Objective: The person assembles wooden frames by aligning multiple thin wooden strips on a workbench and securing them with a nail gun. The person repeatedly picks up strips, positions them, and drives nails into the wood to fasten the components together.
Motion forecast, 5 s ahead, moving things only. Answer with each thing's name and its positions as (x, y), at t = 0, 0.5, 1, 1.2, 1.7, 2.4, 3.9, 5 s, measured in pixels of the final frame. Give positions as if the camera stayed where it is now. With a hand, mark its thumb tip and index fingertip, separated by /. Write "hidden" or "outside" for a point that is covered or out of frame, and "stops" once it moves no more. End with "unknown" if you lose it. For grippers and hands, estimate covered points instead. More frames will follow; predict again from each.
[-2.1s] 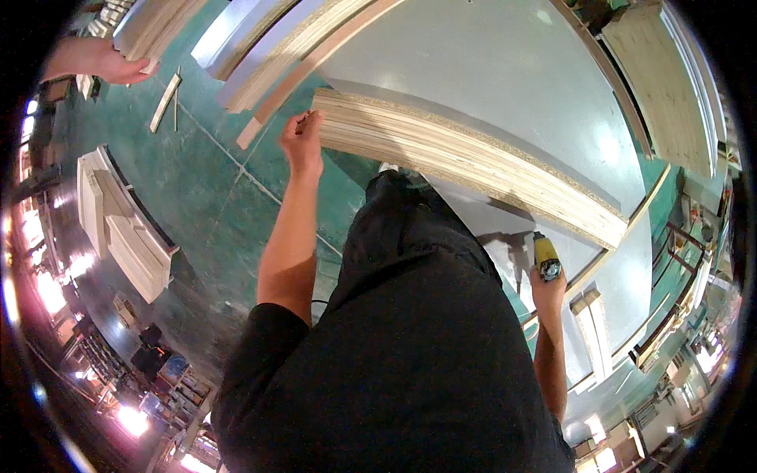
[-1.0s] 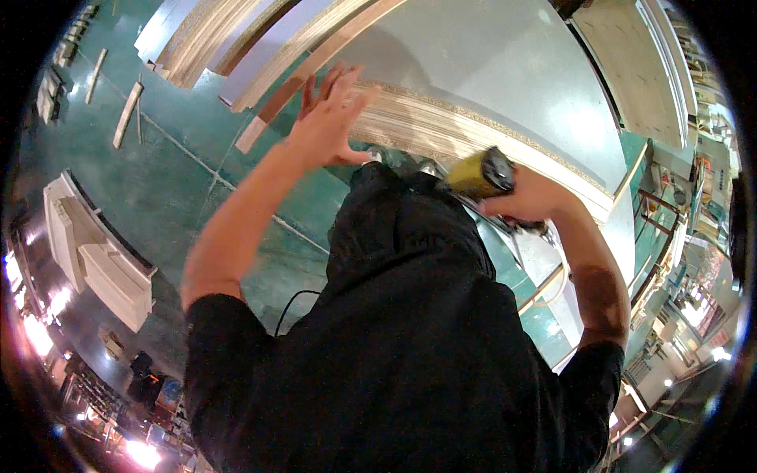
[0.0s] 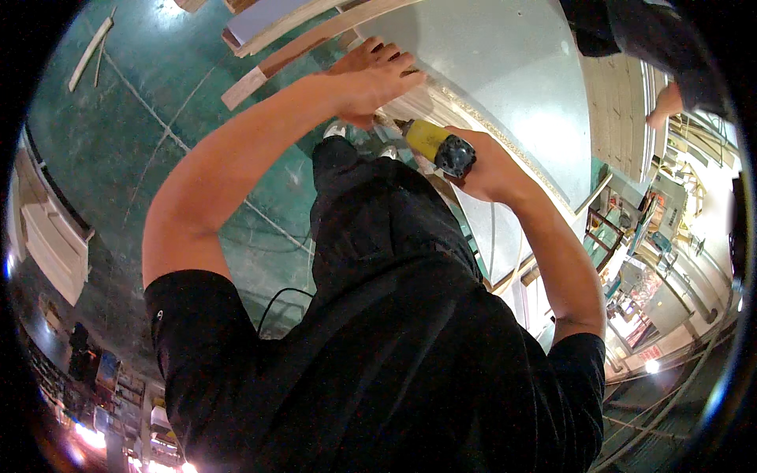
yellow and black nail gun: (440, 148) (469, 105) (467, 95) (468, 96) (493, 153) (516, 205) (551, 218) (568, 229)
bundle of wooden strips: (473, 132) (466, 144) (466, 145) (466, 146) (488, 142) (495, 164) (492, 166) (521, 187)
left hand: (360, 112)/(418, 76) (367, 121)/(413, 76) (363, 113)/(409, 76) (363, 116)/(412, 73) (359, 120)/(406, 72) (467, 174)/(509, 153) (487, 190)/(514, 164) (522, 212)/(547, 201)
right hand: (443, 173)/(436, 147) (471, 133)/(468, 113) (471, 124)/(469, 104) (470, 125)/(468, 104) (490, 184)/(493, 171) (521, 220)/(522, 204) (554, 229)/(554, 212) (567, 241)/(569, 222)

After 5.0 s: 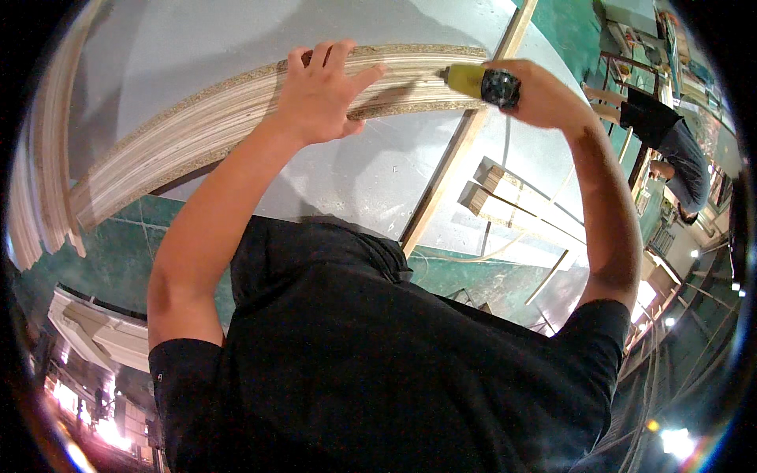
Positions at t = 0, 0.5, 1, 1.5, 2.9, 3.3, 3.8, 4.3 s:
yellow and black nail gun: (484, 84) (483, 57) (482, 59) (425, 178) (337, 196) stops
bundle of wooden strips: (284, 98) (277, 102) (276, 104) (269, 101) (571, 204) (565, 227) (563, 225) (551, 214)
left hand: (354, 116)/(381, 68) (356, 119)/(386, 66) (355, 116)/(384, 67) (322, 129)/(350, 67) (464, 193)/(516, 169) (534, 207)/(560, 200) (549, 225)/(568, 216) (517, 232)/(534, 221)
right hand: (497, 106)/(477, 70) (499, 77)/(478, 45) (496, 80)/(473, 47) (434, 203)/(430, 172) (423, 229)/(439, 223) (418, 252)/(428, 247) (419, 267)/(428, 264) (445, 250)/(451, 246)

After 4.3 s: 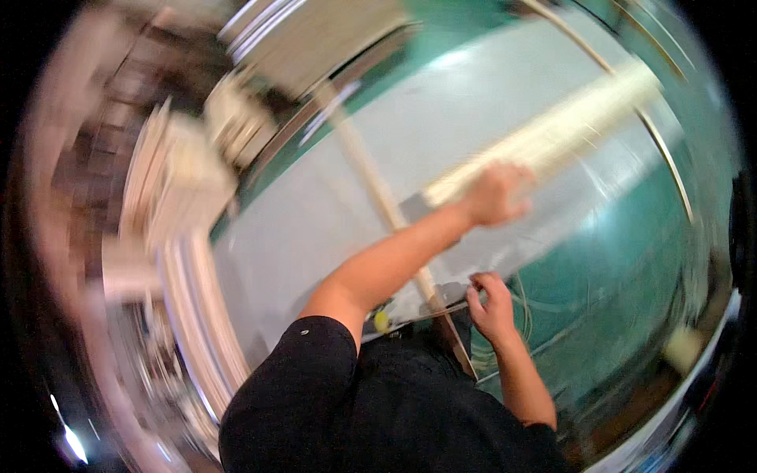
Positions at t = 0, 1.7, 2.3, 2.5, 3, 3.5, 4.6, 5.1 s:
bundle of wooden strips: (207, 325) (189, 360) (198, 340) (211, 335) (261, 324) (247, 312) (245, 293) (250, 281)
left hand: (518, 206)/(520, 179) (250, 403)/(254, 397) (273, 407)/(270, 400) (279, 407)/(279, 397) (286, 391)/(299, 381) (285, 376)/(308, 384) (294, 405)/(296, 405) (292, 401)/(296, 399)
right hand: (469, 290)/(472, 282) (230, 336)/(238, 330) (218, 312)/(227, 311) (231, 307)/(242, 298) (284, 292)/(313, 282) (275, 296)/(285, 266) (291, 332)/(289, 328) (299, 221)/(289, 206)

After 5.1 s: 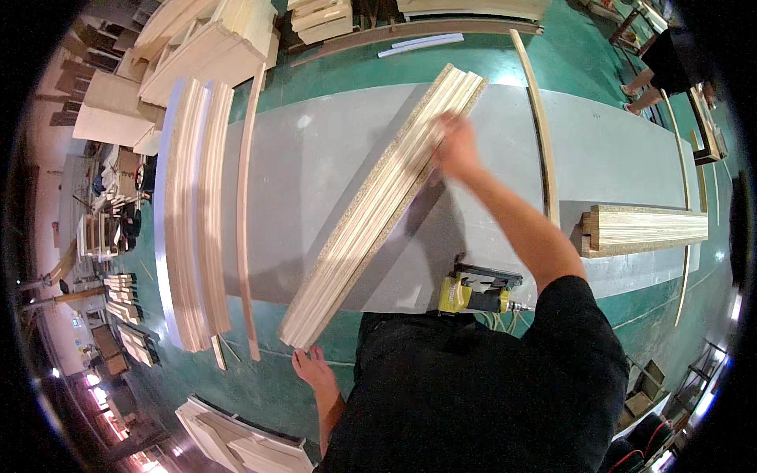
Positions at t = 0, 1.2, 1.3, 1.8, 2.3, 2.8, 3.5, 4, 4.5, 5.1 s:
bundle of wooden strips: (381, 201) (385, 195) (384, 196) (376, 201) (376, 208) (376, 212) (377, 225) stops
left hand: (298, 353)/(298, 349) (300, 356)/(301, 352) (301, 358)/(301, 354) (277, 339)/(283, 336) (278, 339)/(281, 337) (281, 346)/(284, 344) (287, 338)/(285, 336) stops
right hand: (431, 147)/(430, 125) (476, 87)/(480, 84) (476, 85)/(480, 81) (450, 73)/(453, 67) (450, 73)/(454, 68) (449, 77)/(450, 72) (463, 66)/(462, 61) (463, 63)/(463, 58) stops

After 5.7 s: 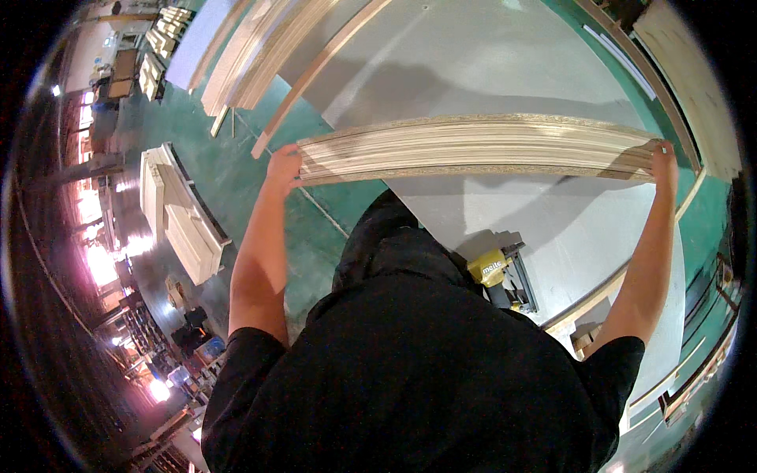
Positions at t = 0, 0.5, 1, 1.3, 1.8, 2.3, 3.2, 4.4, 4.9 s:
bundle of wooden strips: (479, 144) (476, 169) (471, 171) (470, 166) (458, 158) (476, 161) (473, 160) (486, 162) (456, 159)
left hand: (302, 156)/(300, 149) (300, 140)/(301, 128) (301, 130)/(302, 120) (296, 127)/(297, 116) (282, 135)/(283, 124) (289, 154)/(291, 149) (286, 137)/(284, 130) (313, 168)/(330, 119) (318, 158)/(339, 121)
right hand: (656, 142)/(658, 138) (650, 211)/(656, 208) (645, 225)/(651, 221) (642, 217)/(650, 214) (641, 212)/(650, 208) (632, 243)/(635, 240) (640, 212)/(645, 212) (481, 292)/(501, 268) (496, 284)/(523, 263)

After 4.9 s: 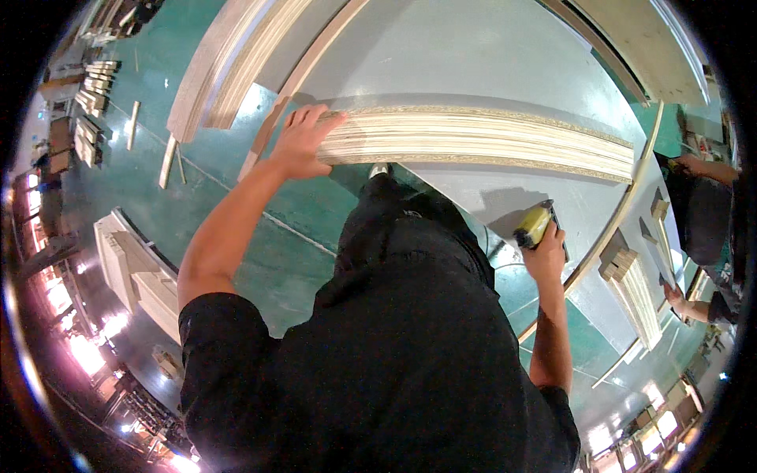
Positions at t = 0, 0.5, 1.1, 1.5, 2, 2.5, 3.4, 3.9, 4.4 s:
yellow and black nail gun: (539, 226) (439, 196) (402, 164) (402, 164) (402, 160) (402, 103) (394, 103) (402, 99) (402, 91)
bundle of wooden strips: (475, 136) (438, 130) (418, 133) (419, 131) (417, 128) (401, 143) (395, 145) (402, 140) (403, 133)
left hand: (323, 163)/(345, 117) (340, 161)/(358, 113) (341, 167)/(351, 111) (345, 155)/(350, 108) (341, 166)/(353, 111) (341, 164)/(354, 130) (338, 169)/(351, 133) (343, 161)/(356, 129) (343, 159)/(358, 122)
right hand: (529, 246)/(548, 219) (440, 205)/(424, 181) (382, 181)/(377, 158) (387, 181)/(375, 160) (392, 176)/(378, 154) (395, 124)/(388, 106) (383, 127)/(382, 111) (392, 120)/(392, 105) (391, 110)/(387, 97)

